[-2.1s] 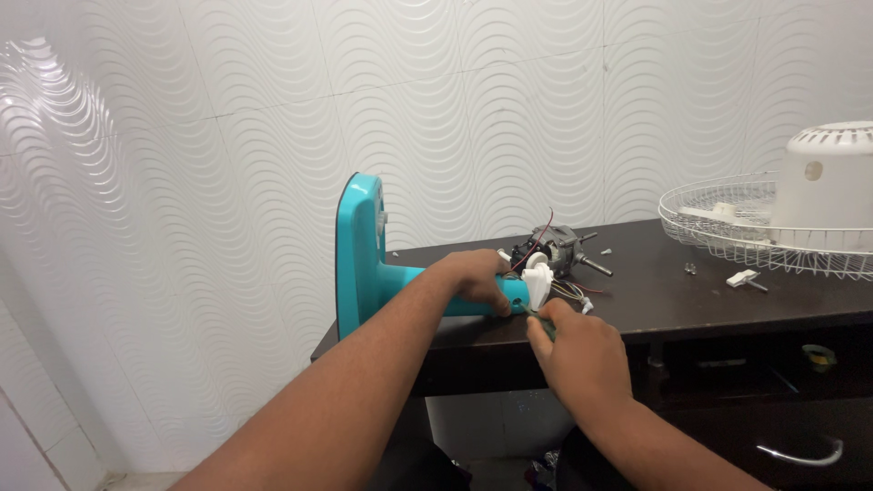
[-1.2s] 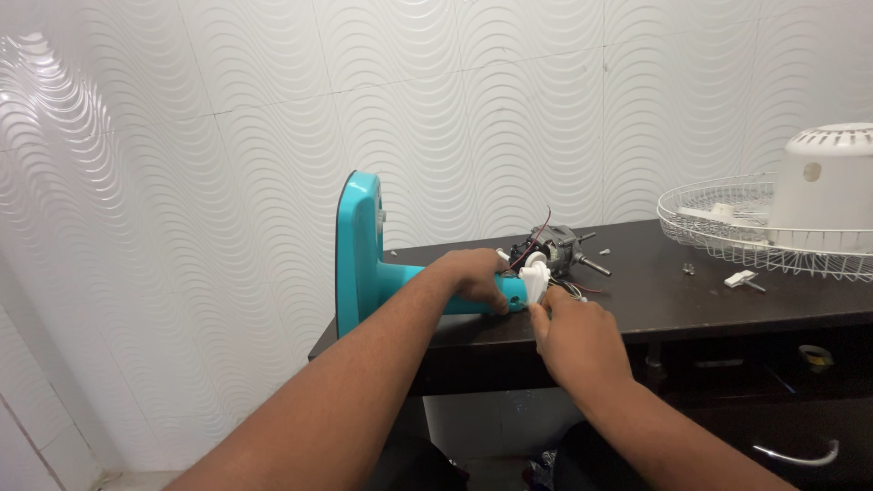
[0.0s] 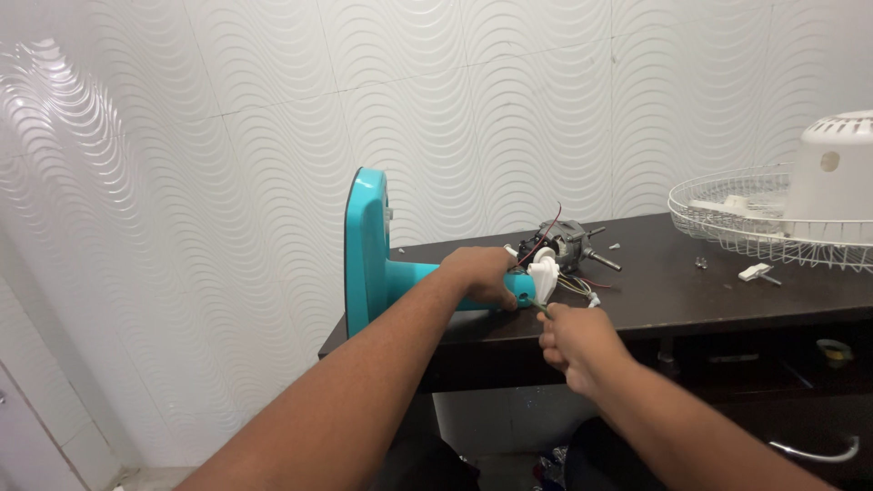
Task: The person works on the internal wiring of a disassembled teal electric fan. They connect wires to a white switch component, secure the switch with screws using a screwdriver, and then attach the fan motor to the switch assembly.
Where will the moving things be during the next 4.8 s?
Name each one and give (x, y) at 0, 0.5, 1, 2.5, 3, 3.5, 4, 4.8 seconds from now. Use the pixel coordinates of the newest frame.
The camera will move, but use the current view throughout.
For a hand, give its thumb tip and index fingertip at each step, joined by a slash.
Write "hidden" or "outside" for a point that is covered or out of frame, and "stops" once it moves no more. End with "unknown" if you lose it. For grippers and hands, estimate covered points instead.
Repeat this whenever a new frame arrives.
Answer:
teal fan stand: (396, 278) (393, 278) (394, 277) (381, 280) (376, 279) (369, 279) stops
green screwdriver: (544, 311) (539, 308) (538, 303) (533, 308) (528, 306) (524, 308) (521, 310) hidden
left hand: (510, 311)/(508, 279) (504, 316)/(503, 280) (505, 312)/(504, 279) (491, 323)/(498, 296) (487, 321)/(499, 297) (484, 325)/(494, 300) (485, 327)/(499, 306) (480, 325)/(494, 300)
right hand: (548, 301)/(539, 314) (540, 317)/(548, 312) (545, 306)/(559, 329) (536, 314)/(543, 313) (533, 302)/(534, 309) (539, 331)/(540, 328) (526, 307)/(521, 311) (527, 325)/(534, 327)

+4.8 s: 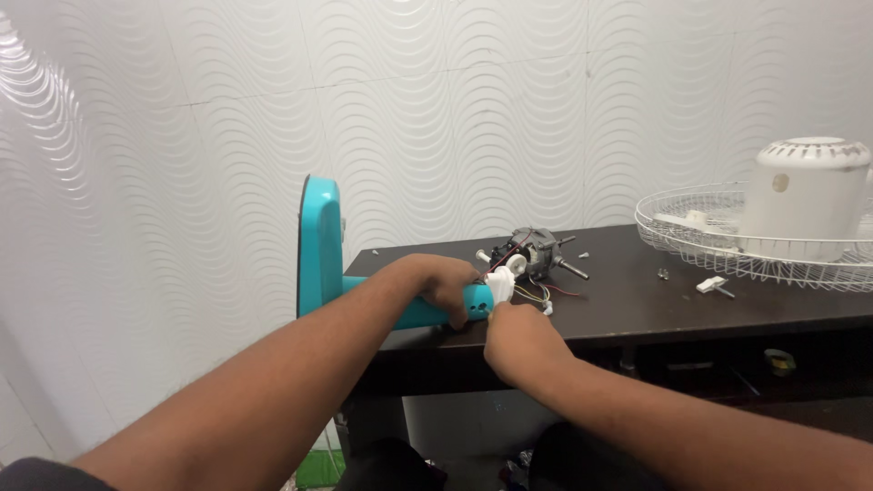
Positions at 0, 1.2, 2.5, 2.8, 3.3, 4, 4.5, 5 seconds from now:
right hand: (500, 329)/(507, 331) (506, 337)/(508, 329) (491, 312)/(489, 320) (499, 327)/(500, 319) (489, 320)/(496, 319) (490, 304)/(484, 309) (504, 329)/(502, 319) (483, 311)/(483, 325)

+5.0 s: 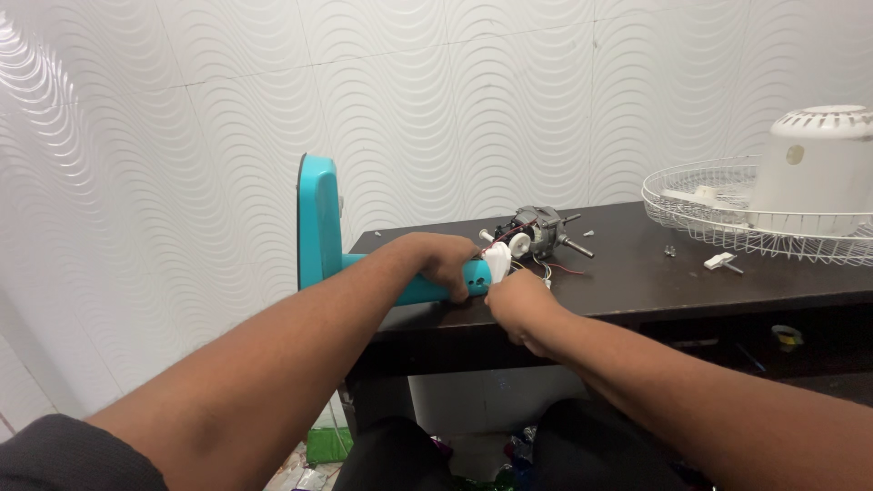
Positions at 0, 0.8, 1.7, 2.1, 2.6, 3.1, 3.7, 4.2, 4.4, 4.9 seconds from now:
teal fan stand: (341, 261) (341, 261) (344, 260) (331, 259) (330, 263) (341, 259) (346, 261) (344, 258) (343, 254) (329, 235)
green screwdriver: hidden (495, 284) (495, 288) (507, 304) (531, 277) (521, 276) (523, 252) (580, 257) (622, 248) (577, 279)
left hand: (453, 303)/(471, 276) (455, 302)/(472, 272) (458, 298)/(478, 271) (456, 308)/(483, 273) (462, 313)/(491, 259) (457, 311)/(468, 264) (463, 311)/(475, 260) (474, 300)/(475, 253) (466, 292)/(476, 256) (456, 271)/(466, 266)
right hand: (493, 294)/(493, 309) (499, 282)/(506, 290) (499, 292)/(497, 311) (509, 296)/(511, 319) (493, 274)/(505, 236) (494, 270)/(514, 240) (500, 245)/(504, 255) (556, 241)/(598, 232) (620, 256)/(641, 242) (558, 267)/(565, 270)

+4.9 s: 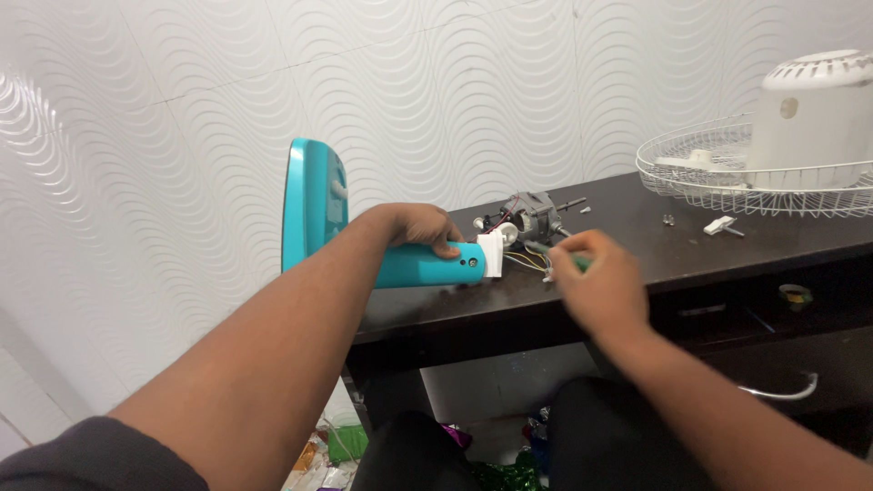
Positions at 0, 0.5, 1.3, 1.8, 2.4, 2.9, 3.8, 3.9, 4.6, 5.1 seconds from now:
teal fan stand: (325, 235) (330, 235) (330, 251) (331, 256) (330, 255) (332, 252) (323, 242) (320, 241) (317, 237) (317, 234)
green screwdriver: (576, 261) (499, 269) (476, 279) hidden hidden hidden hidden hidden (611, 246) (611, 246)
left hand: (454, 261)/(465, 255) (461, 264)/(466, 261) (449, 297)/(464, 279) (449, 300)/(454, 282) (453, 298)/(457, 283) (454, 298)/(455, 279) (480, 273)/(462, 249) (481, 267)/(464, 242) (477, 240)/(453, 245) (478, 240)/(449, 244)
right hand: (555, 250)/(563, 253) (487, 270)/(496, 269) (473, 285)/(489, 281) (444, 299)/(476, 280) (459, 300)/(479, 270) (458, 294)/(474, 271) (621, 232)/(629, 215) (614, 245)/(619, 226) (692, 252)/(696, 236) (691, 255)/(683, 227)

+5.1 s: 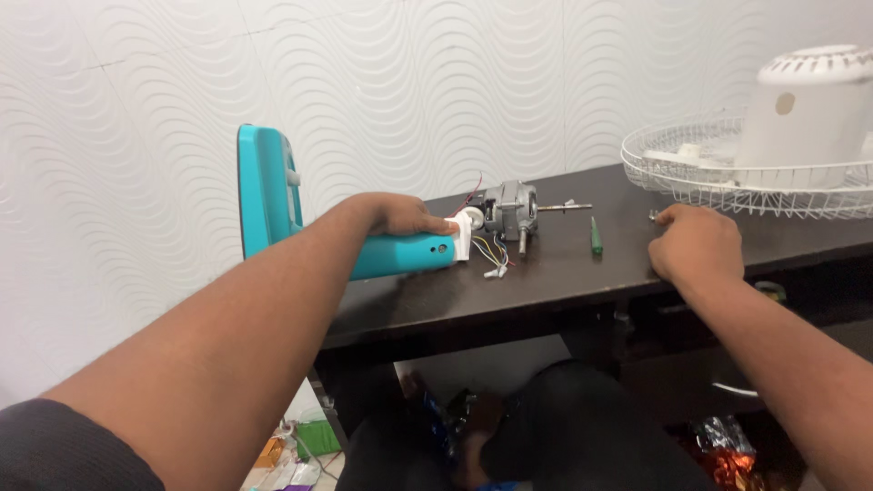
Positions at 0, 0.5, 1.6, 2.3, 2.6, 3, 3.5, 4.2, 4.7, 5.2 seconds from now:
teal fan stand: (289, 226) (300, 235) (293, 217) (306, 235) (306, 235) (311, 225) (338, 220) (328, 224) stops
white wing-head bolt: hidden hidden hidden hidden (669, 225) (643, 224) (609, 222) (449, 223) stops
left hand: (457, 232)/(428, 236) (460, 231)/(434, 235) (457, 221)/(427, 228) (400, 214)/(388, 219) (361, 230)/(337, 242) (351, 201)/(342, 210) (357, 204)/(354, 201) (372, 216)/(361, 208) stops
right hand: (668, 246)/(660, 218) (674, 235)/(668, 214) (667, 220)/(666, 205) (669, 223)/(669, 200) (670, 226)/(675, 202) (671, 240)/(664, 211) (611, 215)/(608, 199) (452, 218)/(440, 198) (447, 211)/(448, 201) (445, 227)/(447, 199)

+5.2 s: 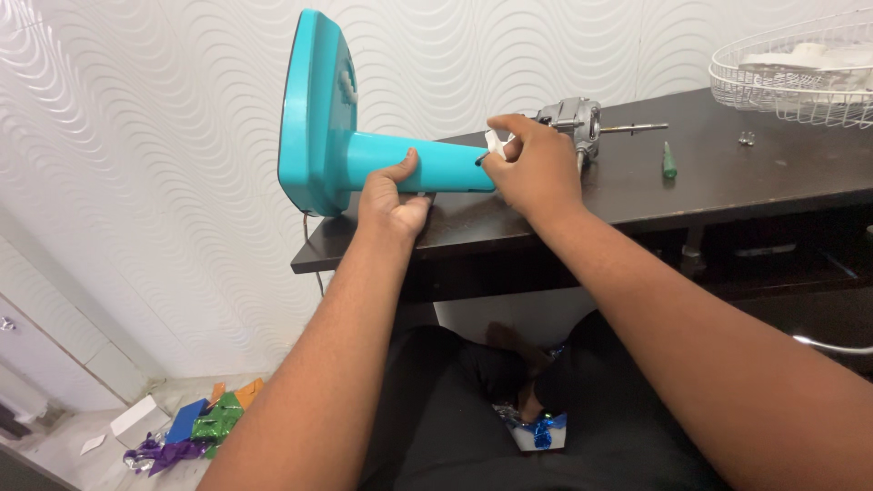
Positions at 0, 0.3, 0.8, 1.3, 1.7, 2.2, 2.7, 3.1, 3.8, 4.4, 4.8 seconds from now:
white wing-head bolt: (492, 143) (487, 149) (483, 157) stops
right hand: (490, 158)/(492, 128) (485, 165)/(481, 130) (481, 154)/(486, 153) (500, 149)/(495, 152) (512, 151)/(498, 151) (506, 154)/(496, 146) (507, 159)/(510, 109) (518, 157)/(503, 148) (493, 167)/(480, 155) (496, 162)/(490, 162) (503, 167)/(496, 173)

